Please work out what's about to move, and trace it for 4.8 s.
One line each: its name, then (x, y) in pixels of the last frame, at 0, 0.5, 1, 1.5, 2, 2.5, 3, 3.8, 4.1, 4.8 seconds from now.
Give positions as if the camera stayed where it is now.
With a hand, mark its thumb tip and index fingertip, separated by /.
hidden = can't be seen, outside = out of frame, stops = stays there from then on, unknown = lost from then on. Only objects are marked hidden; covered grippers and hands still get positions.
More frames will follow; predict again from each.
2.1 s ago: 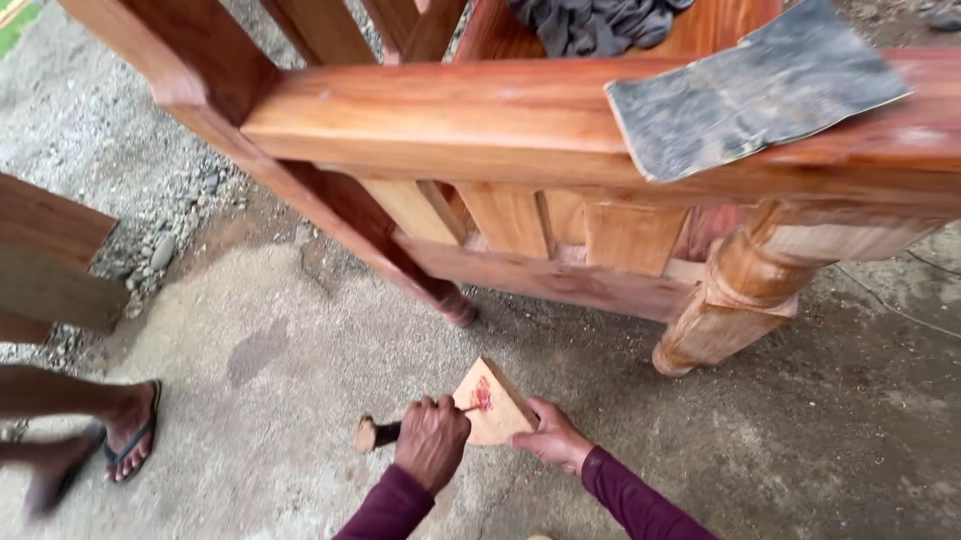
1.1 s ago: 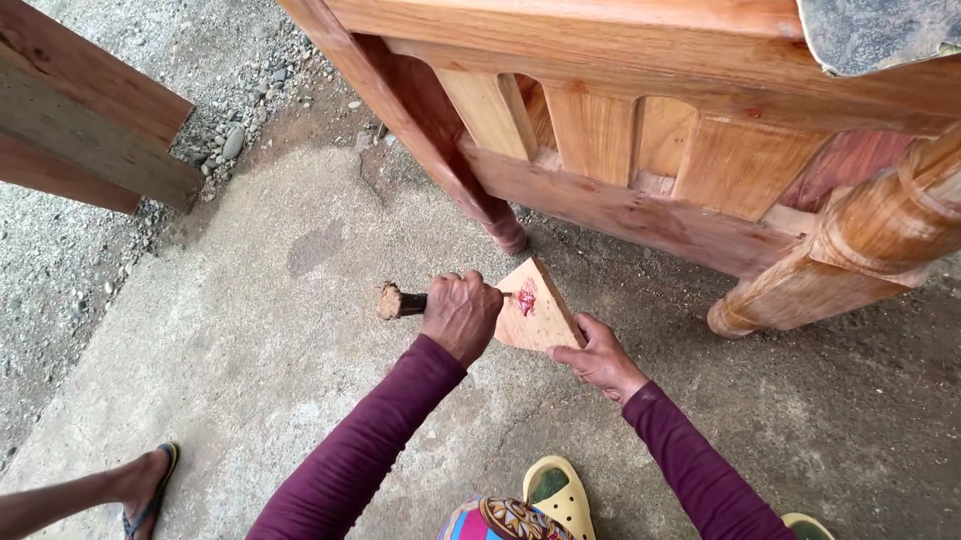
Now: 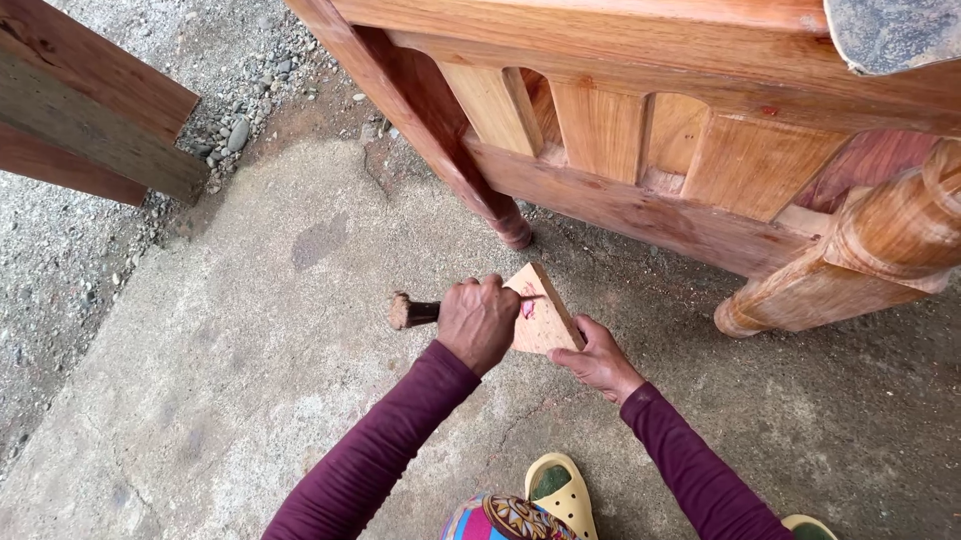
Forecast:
chisel with dark handle: (466, 306) (457, 312) (365, 219) (366, 132) (358, 110) (359, 106) (359, 133) (358, 112) (362, 119) (366, 114)
wooden block with red putty: (539, 315) (533, 307) (517, 280) (535, 318) (536, 329) (535, 336) (539, 338) (540, 344) (537, 343) (545, 344)
left hand: (501, 304)/(492, 310) (474, 318)/(478, 309) (382, 224)/(355, 180) (385, 166)/(350, 113) (379, 142)/(341, 95) (387, 144)/(340, 86) (379, 157)/(335, 114) (387, 150)/(342, 94) (389, 160)/(350, 102) (388, 151)/(351, 91)
right hand: (548, 352)/(553, 328) (547, 347)/(553, 325) (546, 330)/(548, 299) (556, 356)/(570, 335) (559, 369)/(571, 348) (558, 372)/(571, 353) (561, 371)/(572, 354) (559, 374)/(571, 358) (556, 372)/(568, 356) (570, 375)/(576, 354)

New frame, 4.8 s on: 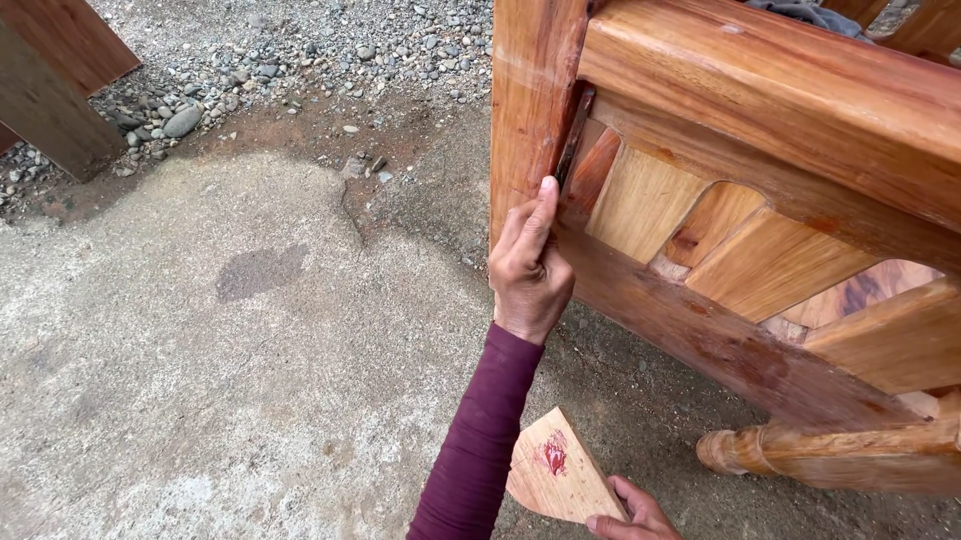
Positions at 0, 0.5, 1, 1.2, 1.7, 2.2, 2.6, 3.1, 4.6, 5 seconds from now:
chisel with dark handle: (542, 202) (535, 215) (532, 204) (531, 210) (534, 207) (541, 223) (531, 214) (526, 205) (503, 429) (517, 427)
wooden block with red putty: (559, 469) (551, 469) (550, 469) (547, 469) (548, 472) (552, 469) (551, 469) (546, 472) (601, 440) (600, 441)
left hand: (537, 244)/(550, 177) (529, 256)/(548, 187) (536, 243)/(554, 163) (535, 256)/(553, 175) (539, 246)/(555, 171) (539, 258)/(556, 189) (537, 257)/(549, 180) (536, 245)/(551, 166) (539, 439)/(537, 424) (549, 437)/(543, 432)
right hand: (592, 516)/(589, 487) (587, 514)/(579, 481) (588, 515)/(583, 486) (585, 514)/(580, 485) (586, 514)/(583, 488) (588, 517)/(582, 486) (589, 519)/(584, 487) (587, 520)/(583, 488) (616, 499)/(620, 474) (614, 499)/(618, 472)

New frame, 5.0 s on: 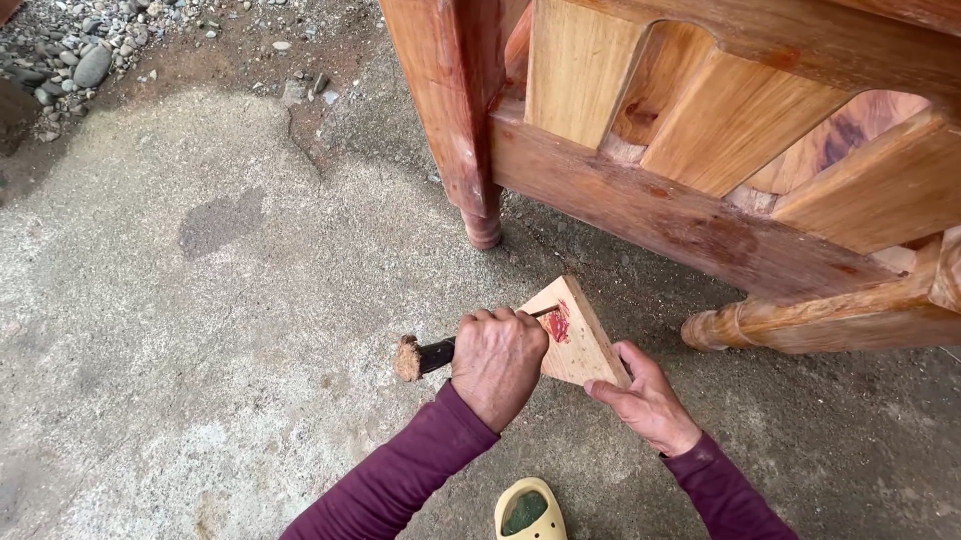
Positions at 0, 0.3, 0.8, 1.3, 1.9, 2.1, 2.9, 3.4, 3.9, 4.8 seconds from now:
chisel with dark handle: (478, 336) (487, 346) (480, 351) (428, 225) (461, 79) (459, 71) (437, 74) (433, 99) (429, 108) (449, 105)
wooden block with red putty: (569, 334) (570, 334) (567, 336) (559, 331) (556, 341) (555, 340) (552, 344) stops
left hand: (511, 340)/(505, 336) (522, 354)/(516, 345) (505, 345)/(521, 342) (446, 245)/(447, 200) (472, 120)/(465, 40) (469, 110)/(461, 27) (458, 125)/(440, 31) (451, 140)/(443, 44) (444, 141)/(440, 58) (454, 139)/(453, 61)

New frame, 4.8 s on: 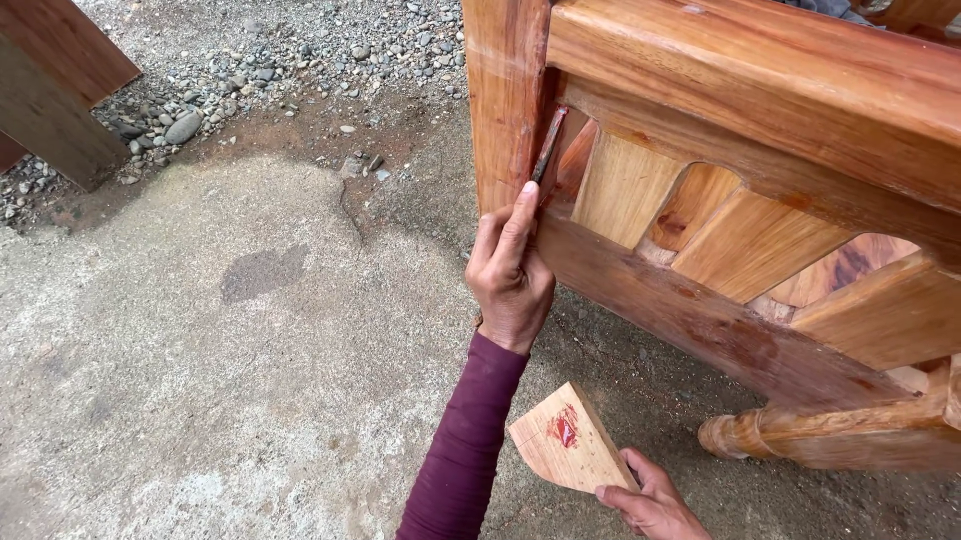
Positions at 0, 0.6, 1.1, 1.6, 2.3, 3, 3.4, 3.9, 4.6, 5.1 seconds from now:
chisel with dark handle: (520, 214) (522, 204) (525, 205) (505, 244) (534, 199) (525, 210) (491, 213) (484, 240) (472, 237) (475, 229)
wooden block with red putty: (568, 441) (568, 444) (566, 442) (565, 442) (565, 446) (564, 447) (562, 449) (558, 449) (556, 487) (561, 490)
left hand: (517, 240)/(530, 184) (517, 231)/(525, 169) (531, 205)/(525, 162) (516, 244)/(514, 191) (539, 223)/(540, 158) (533, 226)/(538, 160) (516, 212)/(525, 136) (519, 233)/(525, 163) (515, 228)/(519, 157) (518, 221)/(516, 145)
right hand: (597, 492)/(601, 467) (599, 493)/(602, 469) (598, 493)/(601, 470) (597, 492)/(600, 468) (597, 493)/(598, 476) (596, 497)/(600, 476) (595, 501)/(597, 476) (590, 499)/(593, 476) (588, 527)/(585, 505) (595, 527)/(596, 507)

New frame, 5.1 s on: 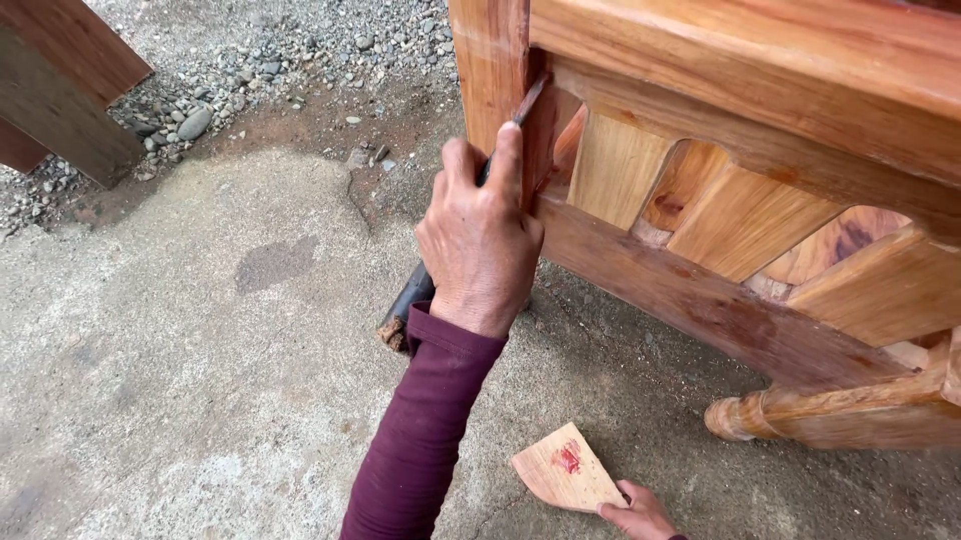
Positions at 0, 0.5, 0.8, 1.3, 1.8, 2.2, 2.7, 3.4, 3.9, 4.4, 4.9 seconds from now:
chisel with dark handle: (468, 207) (475, 218) (464, 223) (463, 242) (458, 225) (457, 223) (485, 226) (486, 209) (478, 234) (458, 223) (449, 236)
wooden block with red putty: (566, 471) (562, 456) (541, 460) stops
left hand: (511, 199)/(506, 123) (512, 204)/(516, 136) (509, 208)/(505, 140) (503, 220)/(495, 162) (497, 198)/(486, 131) (502, 203)/(485, 133) (506, 228)/(496, 167) (509, 209)/(497, 153) (496, 226)/(491, 170) (487, 207)/(483, 145) (486, 212)/(480, 153)
right hand: (599, 506)/(601, 487) (602, 475)/(610, 462) (623, 443)/(619, 387) (681, 63)/outside (644, 65)/outside (639, 61)/outside (642, 59)/outside (633, 64)/outside (636, 62)/outside (642, 60)/outside (647, 57)/outside

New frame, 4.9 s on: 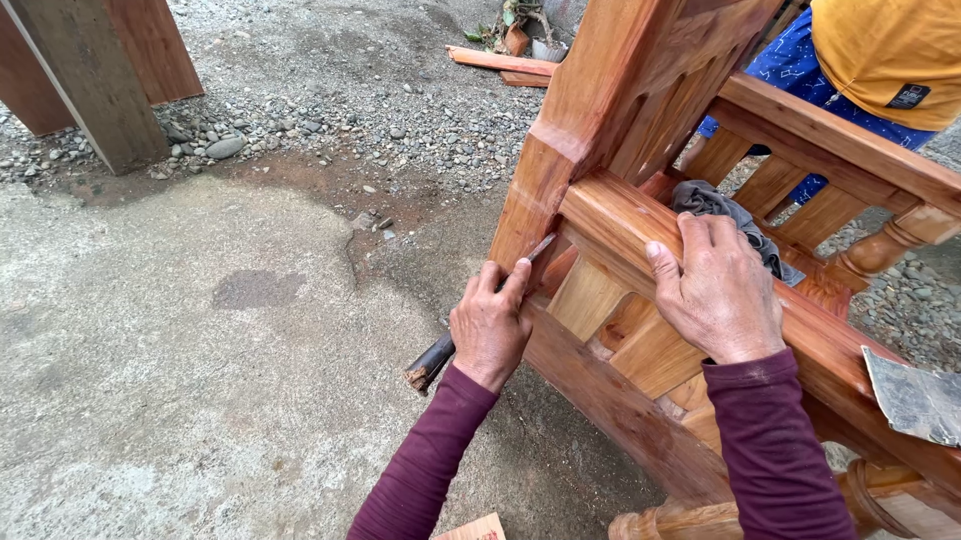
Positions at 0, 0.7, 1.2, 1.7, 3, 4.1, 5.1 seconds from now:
chisel with dark handle: (482, 310) (498, 308) (500, 306) (490, 326) (489, 279) stops
left hand: (514, 301)/(525, 261) (523, 302)/(534, 258) (525, 303)/(534, 257) (511, 316)/(524, 278) (506, 273)/(519, 226) stops

